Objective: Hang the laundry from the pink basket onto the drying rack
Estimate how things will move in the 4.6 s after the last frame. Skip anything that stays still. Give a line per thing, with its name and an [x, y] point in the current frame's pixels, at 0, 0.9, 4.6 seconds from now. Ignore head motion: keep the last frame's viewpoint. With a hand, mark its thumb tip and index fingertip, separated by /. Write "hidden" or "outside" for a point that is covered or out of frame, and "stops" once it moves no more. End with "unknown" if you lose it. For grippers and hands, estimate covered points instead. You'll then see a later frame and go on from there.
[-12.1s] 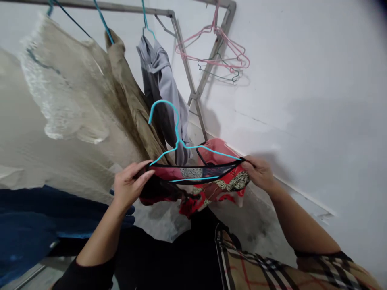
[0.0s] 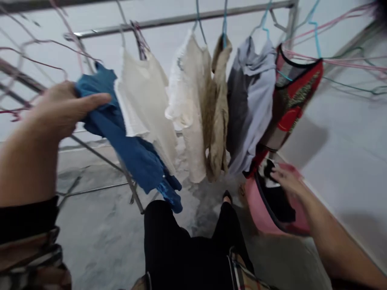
blue garment: hidden [119, 142] [274, 186]
white knit short-sleeved top: [146, 109] [146, 109] [158, 120]

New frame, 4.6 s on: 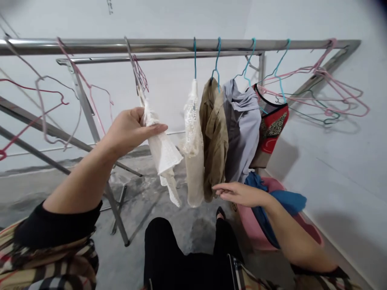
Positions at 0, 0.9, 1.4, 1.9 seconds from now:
white knit short-sleeved top: [162, 153] [126, 154] [126, 156] [122, 154]
left hand: [164, 129]/[156, 124] [121, 121]/[111, 125] [76, 113]/[73, 118] [57, 108]/[80, 123]
right hand: [221, 197]/[212, 190] [195, 221]/[188, 216] [199, 227]/[193, 221] [199, 231]/[193, 224]

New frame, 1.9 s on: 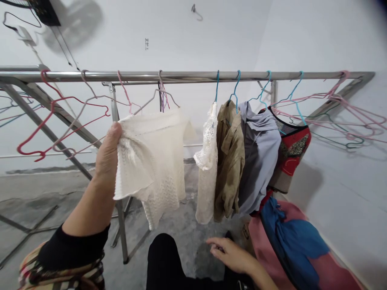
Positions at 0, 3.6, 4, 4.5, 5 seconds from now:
white knit short-sleeved top: [154, 161] [333, 216] [345, 253] [345, 253] hidden
cream lace garment: [207, 163] [206, 154] [205, 154] [206, 219] [262, 233]
left hand: [121, 121]/[129, 133] [229, 119]/[225, 111] [224, 128]/[210, 129] [239, 186]/[226, 186] [258, 158]/[245, 131]
right hand: [212, 253]/[204, 244] [318, 206]/[332, 201] [250, 224]/[249, 211] [227, 225]/[236, 194] [291, 220]/[282, 215]

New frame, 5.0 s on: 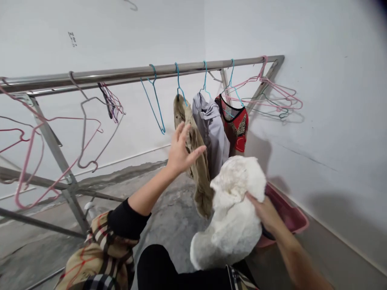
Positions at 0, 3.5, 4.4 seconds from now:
lavender-grey shirt: [212, 133] hidden [204, 149]
right hand: [246, 192]/[242, 190] [242, 184]/[237, 178] [203, 149]/[205, 131]

